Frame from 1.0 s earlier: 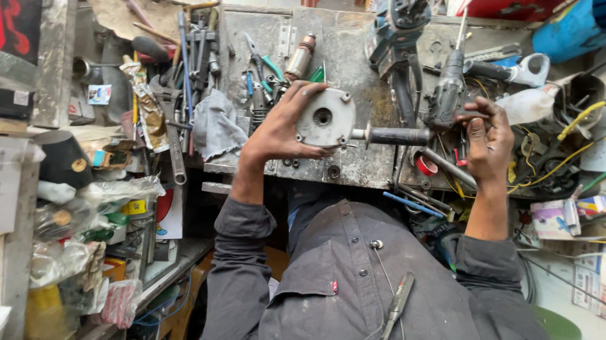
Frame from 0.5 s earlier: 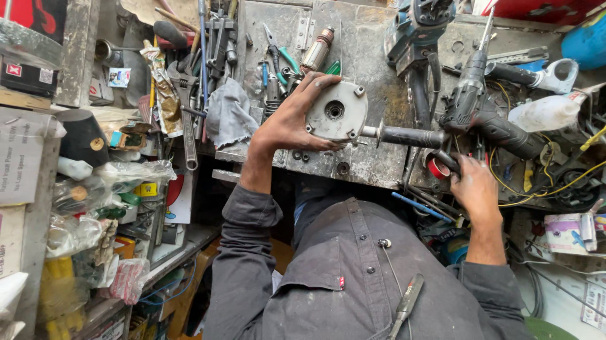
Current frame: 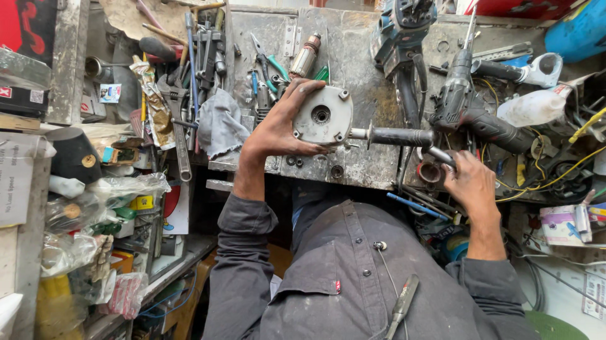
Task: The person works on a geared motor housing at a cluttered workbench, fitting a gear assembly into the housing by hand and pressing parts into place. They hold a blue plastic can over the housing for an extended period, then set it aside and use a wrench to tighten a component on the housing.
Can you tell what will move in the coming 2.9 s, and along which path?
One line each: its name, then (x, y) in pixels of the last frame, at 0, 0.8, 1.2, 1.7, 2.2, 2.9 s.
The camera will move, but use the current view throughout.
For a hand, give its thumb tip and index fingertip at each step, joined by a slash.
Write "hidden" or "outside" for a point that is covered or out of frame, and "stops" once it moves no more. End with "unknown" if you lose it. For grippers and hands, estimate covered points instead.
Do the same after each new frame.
metal claw hammer: (443, 158) (439, 127) (374, 118) (377, 115) (358, 101) (339, 107)
right hand: (445, 167)/(448, 154) (449, 147)/(453, 126) (387, 130)/(379, 105) (391, 128)/(384, 103) (378, 117)/(374, 92) (355, 119)/(343, 97)

